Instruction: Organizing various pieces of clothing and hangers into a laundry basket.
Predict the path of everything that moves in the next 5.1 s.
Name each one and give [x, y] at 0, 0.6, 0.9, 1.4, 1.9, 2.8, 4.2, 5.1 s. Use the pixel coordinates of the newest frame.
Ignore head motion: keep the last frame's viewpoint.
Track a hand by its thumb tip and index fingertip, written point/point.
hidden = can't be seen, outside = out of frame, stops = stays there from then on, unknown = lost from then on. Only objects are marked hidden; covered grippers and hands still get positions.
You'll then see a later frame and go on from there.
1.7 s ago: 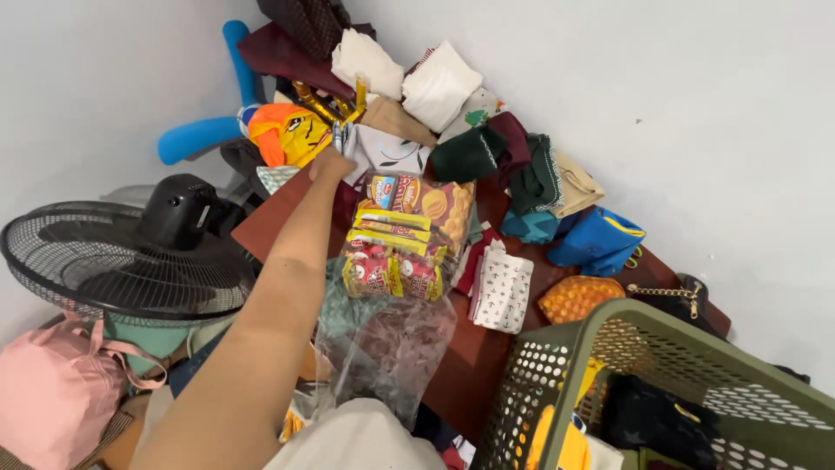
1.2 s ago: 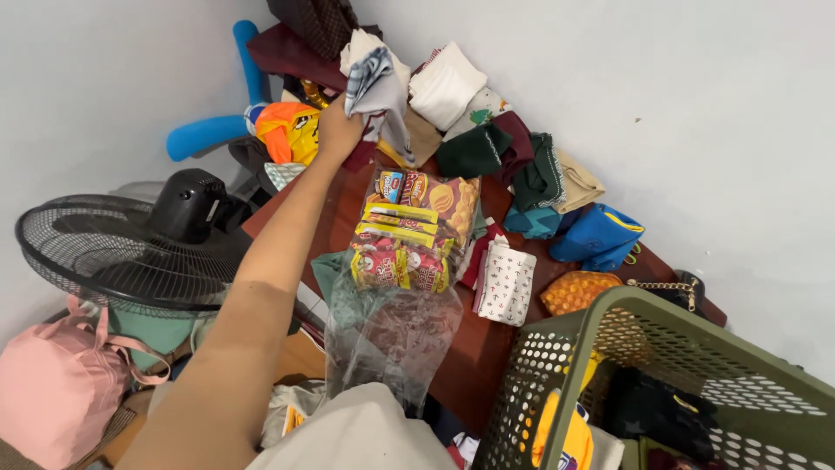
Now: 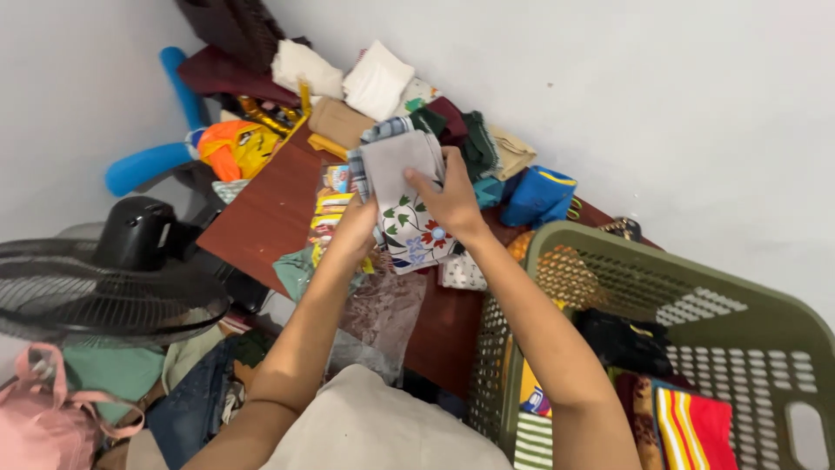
white floral folded cloth: [410, 202] [568, 218] [656, 315] outside [546, 459] stops
blue plaid folded cloth: [372, 146] [529, 188] [586, 241] [621, 290] [633, 326] [491, 397] [498, 388] [526, 386]
teal diamond-pattern cloth: [488, 192] [488, 192] [488, 192] [488, 192] [488, 192] [488, 192] [488, 192] [469, 192]
left hand: [383, 186]/[391, 179] [519, 143]/[579, 157] [594, 228]/[610, 236] [626, 275]/[635, 269] [620, 319]/[633, 306] [635, 273]/[637, 260] [634, 280]/[633, 270] [496, 197]/[501, 191]
right hand: [408, 173]/[432, 155] [584, 185]/[631, 163] [697, 280]/[740, 263] [521, 453]/[518, 442] [537, 413]/[536, 399] [490, 394]/[481, 353] [500, 400]/[509, 357] [630, 417]/[641, 393]

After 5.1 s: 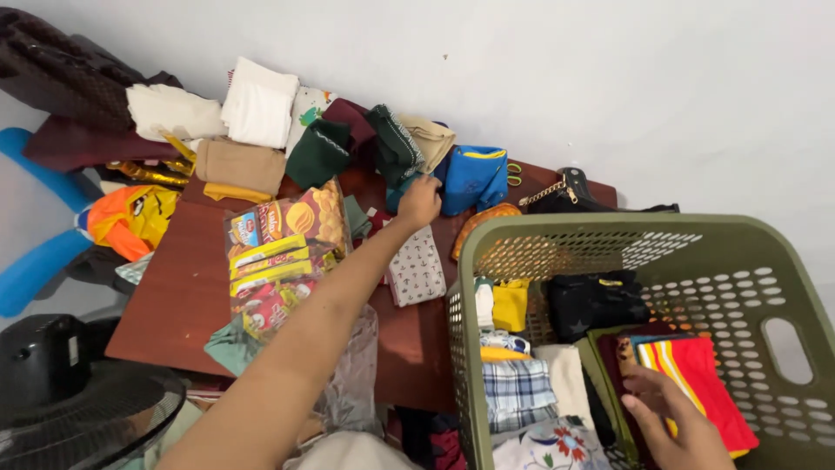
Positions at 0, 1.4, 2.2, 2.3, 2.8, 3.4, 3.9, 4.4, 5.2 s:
teal diamond-pattern cloth: [402, 193] [529, 165] [638, 363] [604, 380] [555, 403] [552, 397] [561, 390] stops
left hand: [434, 190]/[437, 182] [512, 195]/[517, 163] [650, 364]/[659, 320] [634, 346]/[641, 306] [618, 333]/[627, 307] [615, 335]/[624, 312] [603, 313]/[605, 301] [365, 160]/[366, 152] [327, 147]/[308, 131]
right hand: [624, 406]/[628, 374] [635, 373]/[629, 354] [670, 386]/[681, 361] [629, 401]/[637, 374] [576, 428]/[588, 422] [576, 436]/[559, 394] [611, 380]/[608, 349] [473, 199]/[477, 169] [465, 172]/[455, 180]

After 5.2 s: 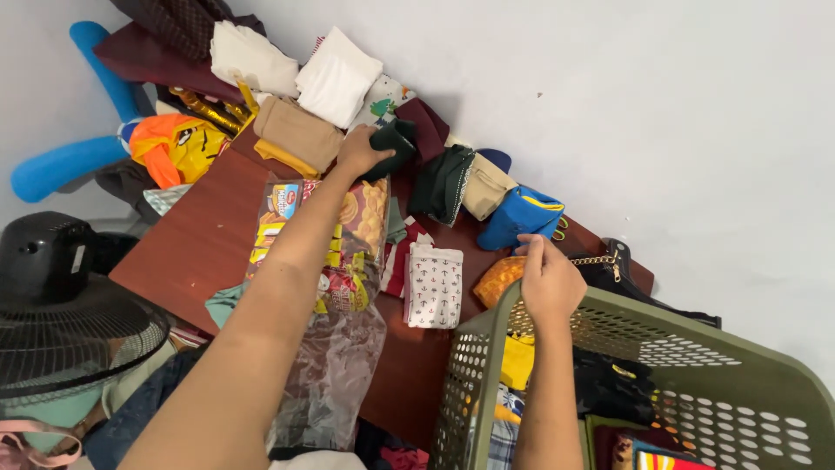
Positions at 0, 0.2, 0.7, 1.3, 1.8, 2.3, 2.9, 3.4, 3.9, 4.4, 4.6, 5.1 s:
dark green cloth with white trim: [390, 148] [402, 143] [509, 236] [522, 218] [522, 219] [534, 222] [755, 338] outside outside outside outside outside
dark green cloth with patterned border: [441, 184] [441, 184] [441, 184] [442, 182] [433, 190] [466, 170] [610, 237] [648, 394] [635, 407] [629, 409] [632, 419] [644, 426]
left hand: [391, 156]/[377, 135] [404, 140]/[391, 130] [497, 214]/[508, 211] [456, 202]/[423, 174] [444, 197]/[420, 181] [474, 186]/[465, 164] [633, 279]/[631, 252] [675, 454]/[686, 444] outside/[691, 450] outside/[684, 447] outside/[703, 464] outside/[674, 449]
right hand: [537, 239]/[522, 240] [529, 242]/[518, 240] [501, 253]/[519, 231] [521, 231]/[556, 218] [524, 232]/[566, 219] [542, 235]/[569, 227] [784, 358]/[803, 336] outside outside outside outside outside

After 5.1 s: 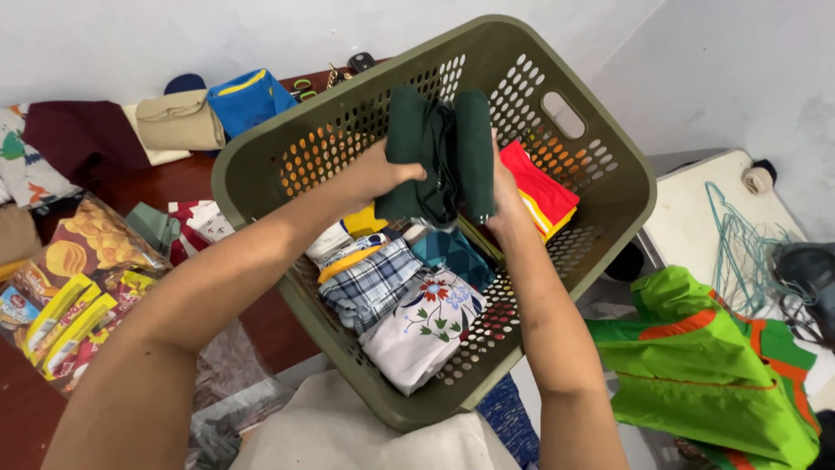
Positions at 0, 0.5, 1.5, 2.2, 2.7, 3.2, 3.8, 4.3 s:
dark green cloth with white trim: [474, 157] [472, 249] [445, 255] [450, 258] [450, 258] hidden hidden hidden
dark green cloth with patterned border: [417, 154] [380, 131] [378, 132] [407, 144] [429, 162] [467, 259] [463, 265] [450, 251]
left hand: [424, 175]/[422, 145] [387, 139]/[379, 118] [382, 140]/[377, 117] [408, 157]/[395, 122] [423, 222]/[422, 145] [412, 209]/[421, 157] [409, 212]/[421, 173] [404, 212]/[412, 181]
right hand: [491, 138]/[463, 156] [468, 235]/[477, 218] [468, 289]/[442, 262] [443, 166]/[450, 141] [429, 167]/[443, 137] [474, 245]/[459, 230] [479, 257]/[456, 204] [468, 271]/[431, 250]

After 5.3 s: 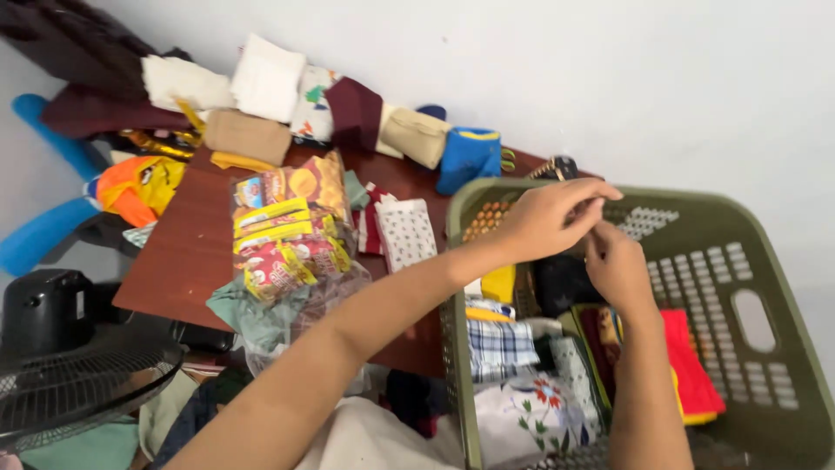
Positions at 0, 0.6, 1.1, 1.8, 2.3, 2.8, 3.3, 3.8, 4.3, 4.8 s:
maroon folded cloth: [354, 114] [354, 114] [361, 109] [369, 109] [421, 132] [551, 248] [678, 315] [664, 347] [662, 367] [618, 409]
left hand: [598, 207]/[612, 195] [382, 175]/[381, 171] [380, 131]/[356, 146] [378, 122]/[377, 119] [388, 157]/[394, 146] [505, 248]/[526, 228] [638, 322]/[642, 291] [628, 334]/[633, 315] [662, 337]/[665, 322] [653, 341]/[654, 335]
right hand: [584, 237]/[582, 224] [530, 159]/[520, 177] [530, 150]/[520, 171] [535, 150]/[522, 169] [527, 162]/[524, 174] [591, 250]/[622, 198] [692, 334]/[744, 294] [645, 348]/[690, 309] [633, 344]/[639, 315] [614, 382]/[615, 360]

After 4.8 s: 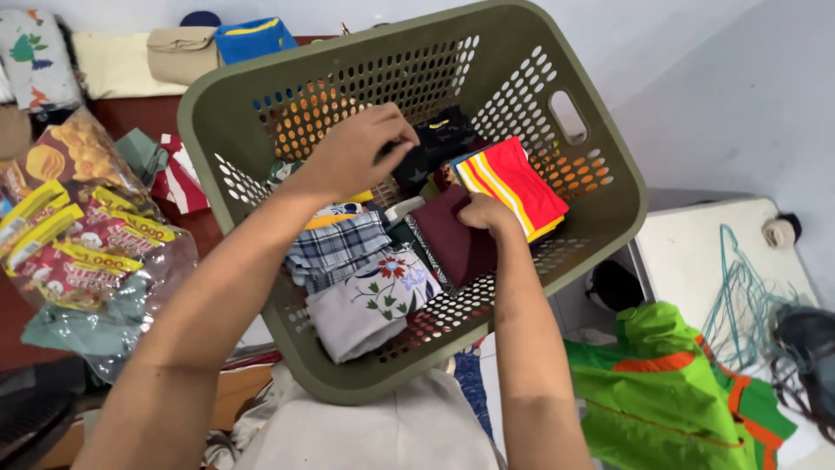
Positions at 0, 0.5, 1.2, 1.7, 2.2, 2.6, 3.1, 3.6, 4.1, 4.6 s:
maroon folded cloth: [454, 235] [433, 249] [426, 218] [403, 205] stops
beige folded garment: [181, 55] [181, 55] [181, 55] [181, 55] [181, 55] [181, 55] [188, 50] [168, 33] outside outside
left hand: [408, 148]/[407, 142] [424, 191]/[424, 185] [267, 134]/[265, 133] [252, 128]/[247, 126] [153, 118]/[161, 117] [199, 91]/[207, 97] [178, 29]/[192, 61] [172, 23]/[177, 34] outside [210, 8]/outside
right hand: [464, 218]/[466, 200] [458, 240]/[468, 214] [452, 264]/[421, 226] [442, 234]/[433, 221] [257, 28]/[265, 30] [277, 10]/[294, 41] [276, 15]/[287, 47] [271, 13]/[284, 43] [277, 23]/[289, 51] outside/[273, 5]

